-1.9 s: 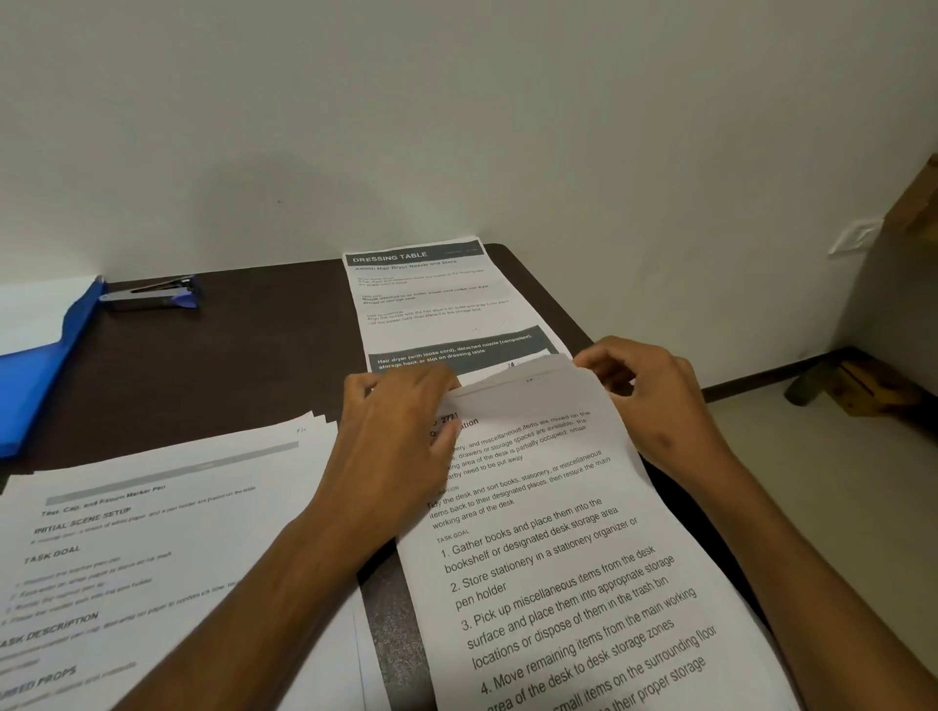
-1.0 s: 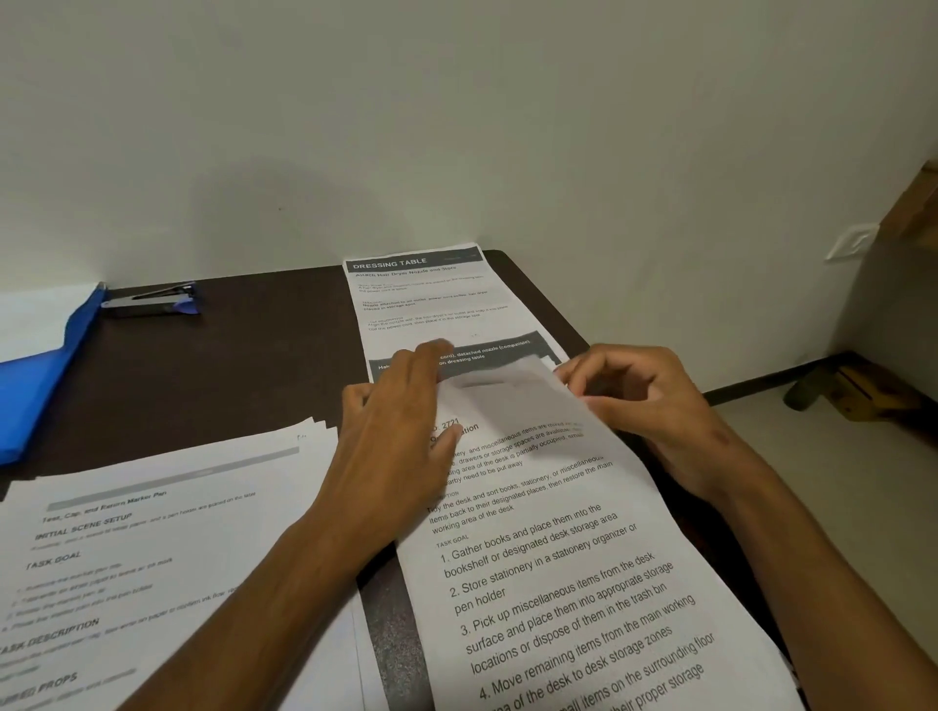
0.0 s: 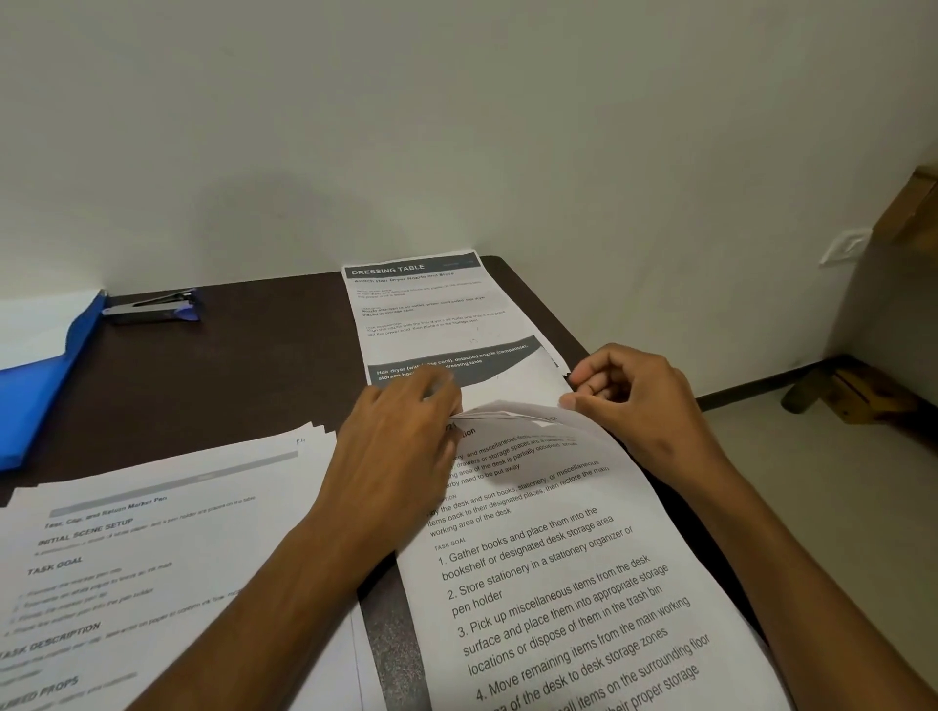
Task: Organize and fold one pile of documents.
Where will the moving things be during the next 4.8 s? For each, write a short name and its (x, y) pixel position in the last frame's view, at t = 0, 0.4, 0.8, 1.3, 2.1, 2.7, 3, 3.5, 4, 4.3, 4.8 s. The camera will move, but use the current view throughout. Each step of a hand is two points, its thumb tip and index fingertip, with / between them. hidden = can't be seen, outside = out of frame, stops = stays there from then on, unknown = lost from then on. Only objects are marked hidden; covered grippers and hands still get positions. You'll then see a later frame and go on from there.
left hand: (459, 432)/(455, 417) (461, 434)/(454, 406) (468, 438)/(462, 376) (468, 464)/(457, 417) (466, 454)/(458, 414) (464, 443)/(463, 407) (483, 471)/(457, 420) (485, 478)/(462, 419) (462, 467)/(464, 415) (465, 485)/(464, 425) (466, 431)/(467, 393)
right hand: (565, 401)/(577, 387) (569, 396)/(579, 394) (555, 445)/(557, 458) (570, 390)/(578, 386) (562, 395)/(576, 398) (558, 410)/(544, 424) (574, 392)/(582, 387) (564, 404)/(577, 384) (553, 446)/(552, 441) (557, 446)/(547, 443) (569, 387)/(546, 366)

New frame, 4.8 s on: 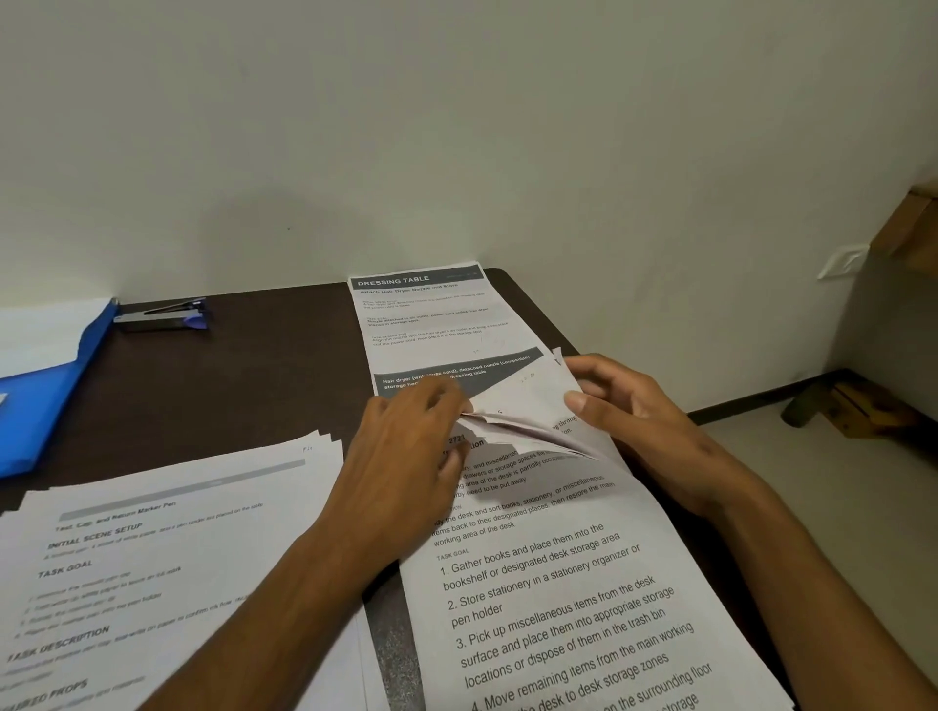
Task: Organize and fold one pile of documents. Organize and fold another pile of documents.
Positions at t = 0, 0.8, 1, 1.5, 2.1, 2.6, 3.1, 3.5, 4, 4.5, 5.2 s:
Desk Organization paper stack: (566, 572) (579, 543) (652, 402) (718, 387) (672, 577) (644, 651) (628, 648) (616, 650) (630, 642) (735, 499) (604, 616)
left hand: (470, 440)/(471, 403) (475, 401)/(426, 317) (483, 267)/(413, 210) (500, 367)/(523, 346) (479, 480)/(511, 473) (448, 553)/(481, 521) (428, 557)/(458, 535) (440, 555)/(464, 530) (459, 512)/(464, 533) (484, 464)/(483, 446) (460, 542)/(469, 538)
right hand: (572, 398)/(549, 377) (593, 382)/(583, 338) (730, 227)/(744, 162) (700, 362)/(703, 335) (683, 458)/(679, 456) (670, 501)/(670, 477) (678, 497)/(668, 507) (661, 496)/(646, 479) (671, 467)/(661, 468) (729, 418)/(727, 384) (660, 469)/(646, 452)

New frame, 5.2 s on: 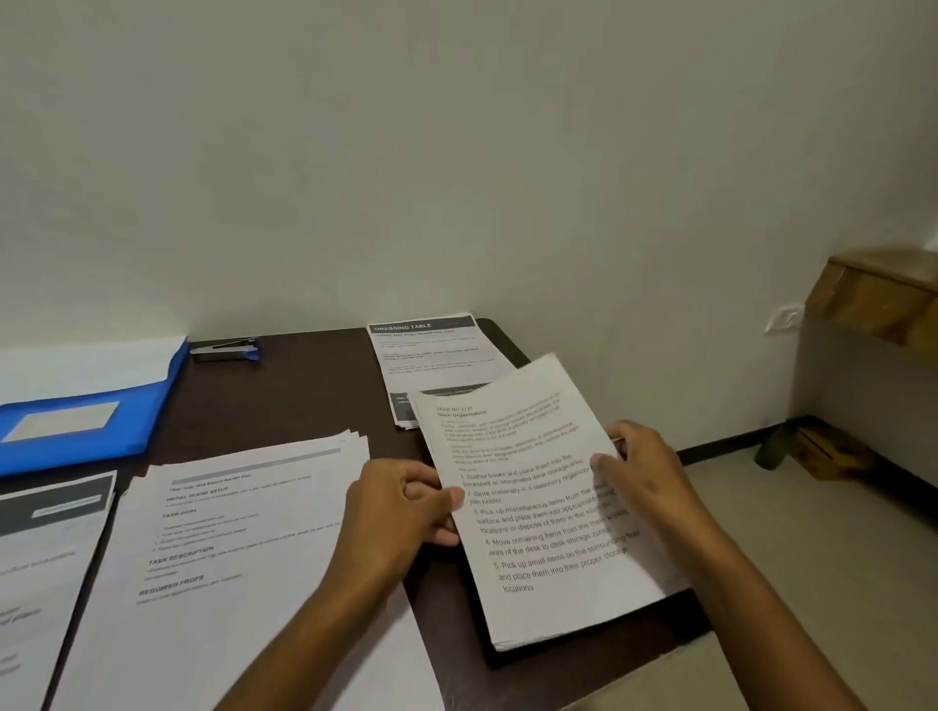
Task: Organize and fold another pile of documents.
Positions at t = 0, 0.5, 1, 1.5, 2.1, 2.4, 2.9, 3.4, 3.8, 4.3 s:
Desk Organization paper stack: (535, 491) (534, 509) (537, 513) (545, 502) (569, 495) stops
stack of papers with thin gray headers: (242, 572) (242, 572) (242, 572) (242, 572) (242, 572) (242, 572) (273, 585) (286, 399) (249, 481) (300, 535)
marker pen task sheet: (242, 572) (242, 572) (242, 572) (242, 572) (242, 572) (242, 572) (273, 585) (286, 399) (231, 485) (300, 535)
left hand: (455, 491)/(461, 488) (441, 498)/(451, 518) (449, 507)/(449, 531) (451, 506)/(451, 531) (86, 631)/(42, 593) (103, 673)/(66, 635) outside/(60, 678) (139, 431)/(115, 381) (151, 460)/(135, 426) (152, 404)/(170, 400)
right hand: (599, 454)/(590, 443) (602, 472)/(590, 467) (605, 467)/(591, 471) (608, 469)/(615, 489) (383, 528)/(402, 524) (352, 546)/(380, 551) (370, 530)/(377, 531) (392, 426)/(403, 397) (358, 452)/(359, 444) (384, 462)/(378, 466)

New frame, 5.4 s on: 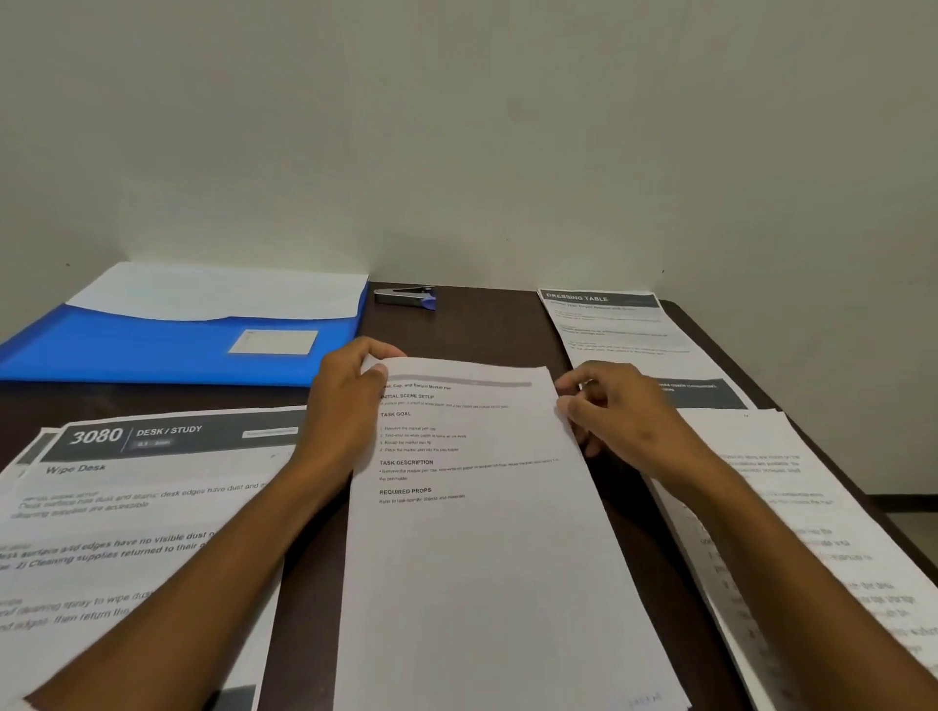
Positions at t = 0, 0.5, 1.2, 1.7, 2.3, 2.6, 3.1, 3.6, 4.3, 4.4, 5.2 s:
stack of papers with thin gray headers: (484, 520) (480, 513) (488, 494) (506, 486) (486, 489) (510, 557) (467, 441) (462, 421) (483, 426) (482, 425) (439, 496)
marker pen task sheet: (484, 520) (480, 513) (488, 494) (508, 480) (479, 435) (503, 386) (706, 294) (703, 338) (584, 319) (583, 321) hidden
Dehumidifier Box Replacement sheet: hidden hidden hidden hidden hidden hidden (469, 449) (465, 429) (485, 432) (484, 434) (543, 358)
left hand: (380, 357)/(399, 358) (385, 358)/(400, 356) (384, 362)/(395, 336) (403, 369)/(393, 300) (389, 365)/(400, 348) (400, 350)/(431, 346) (389, 385)/(414, 357) (378, 372)/(402, 341) (392, 363)/(414, 340) (391, 363)/(413, 340) (376, 365)/(398, 332)
right hand: (564, 395)/(560, 392) (560, 402)/(565, 386) (576, 387)/(584, 376) (599, 380)/(606, 376) (564, 382)/(574, 393) (579, 377)/(580, 379) (759, 350)/(766, 347) (776, 362)/(771, 354) (590, 367)/(574, 362) (590, 367)/(573, 363) (649, 348)/(634, 340)

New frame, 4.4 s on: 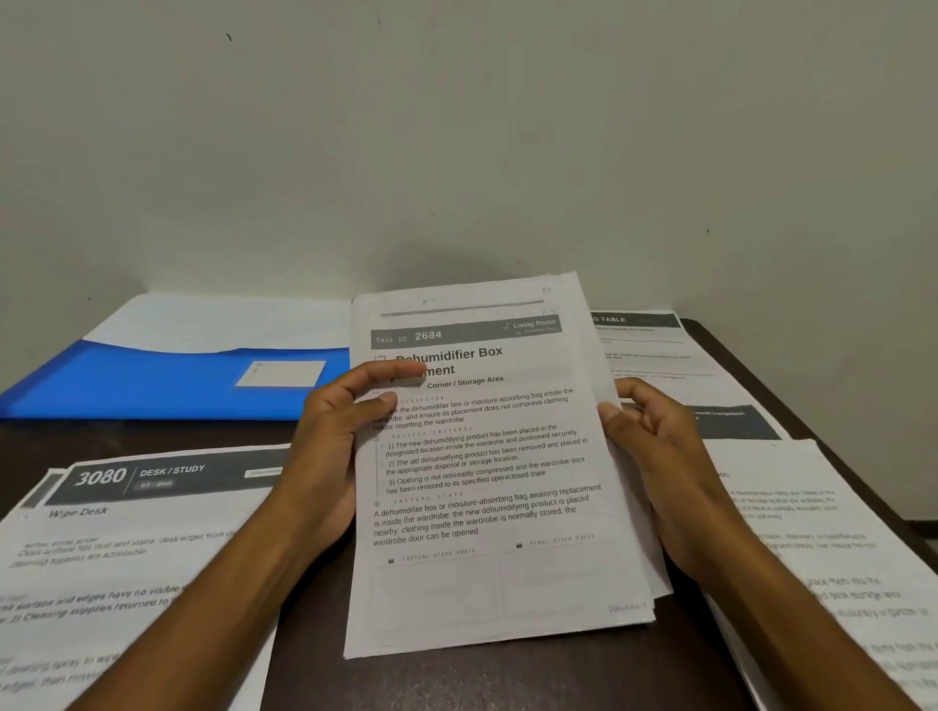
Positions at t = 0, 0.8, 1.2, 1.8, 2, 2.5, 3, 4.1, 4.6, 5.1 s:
stack of papers with thin gray headers: (488, 466) (443, 544) (477, 463) (477, 462) (484, 469) (489, 468) (485, 633) (469, 448) (477, 460) (484, 457)
Dehumidifier Box Replacement sheet: (491, 475) (553, 391) (771, 320) (645, 403) (618, 424) hidden hidden hidden hidden hidden
table top cleaning task sheet: hidden (406, 507) (477, 463) (477, 462) (484, 469) (489, 468) (511, 438) (651, 374) (642, 367) hidden
left hand: (393, 400)/(417, 375) (377, 402)/(401, 366) (379, 405)/(394, 378) (381, 401)/(395, 378) (387, 405)/(405, 380) (397, 403)/(417, 377) (386, 402)/(406, 363) (373, 392)/(378, 368) (370, 396)/(377, 378) (370, 399)/(385, 381)
right hand: (604, 402)/(586, 397) (668, 380)/(650, 372) (858, 401)/(859, 391) (706, 373)/(689, 376) (633, 391)/(613, 392) (610, 382)/(591, 416) (608, 401)/(607, 376) (678, 373)/(658, 356) (658, 377)/(638, 358) (615, 392)/(589, 378)

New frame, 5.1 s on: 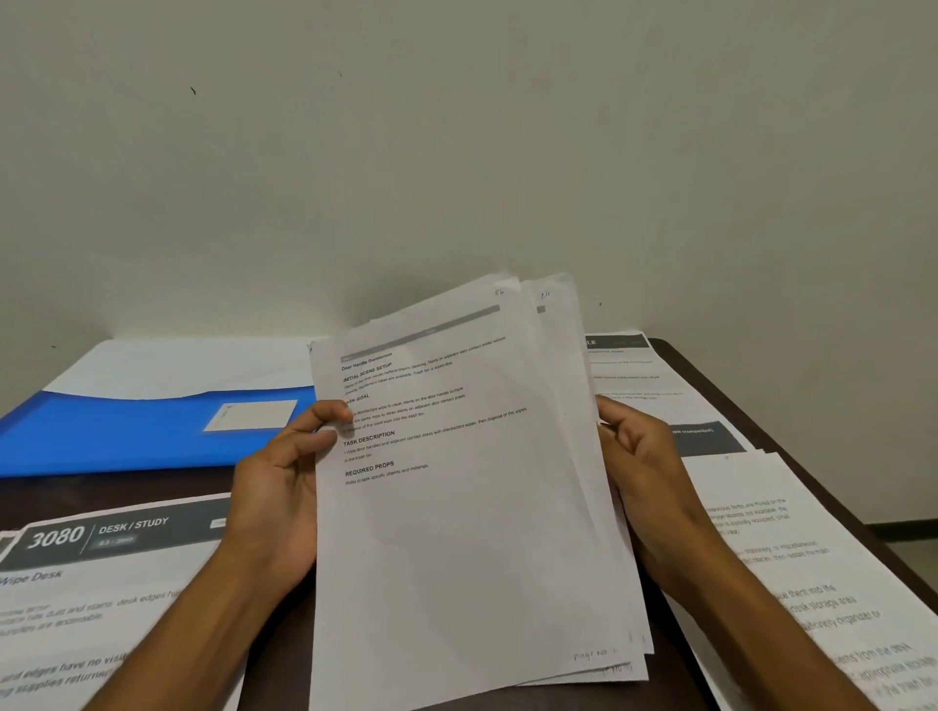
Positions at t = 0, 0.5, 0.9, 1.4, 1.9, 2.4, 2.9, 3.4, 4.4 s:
stack of papers with thin gray headers: (454, 491) (452, 497) (454, 503) (441, 488) (440, 483) (437, 478) (419, 483) (403, 487) (402, 488)
door handle disinfection task sheet: (454, 491) (452, 497) (468, 488) (717, 324) (721, 344) (687, 361) (658, 418) (672, 421) (675, 425)
left hand: (338, 439)/(352, 420) (343, 442)/(355, 421) (343, 434)/(364, 394) (339, 436)/(346, 401) (332, 430)/(335, 400) (323, 429)/(326, 399) (313, 426)/(319, 395) (302, 424)/(309, 393) (301, 424)/(308, 393)
right hand: (579, 419)/(554, 406) (556, 415)/(562, 395) (566, 433)/(567, 384) (785, 391)/(785, 414) (785, 393)/(776, 361) (780, 376)/(764, 345) (747, 379)/(722, 370) (771, 378)/(745, 373) (768, 389)/(739, 377)

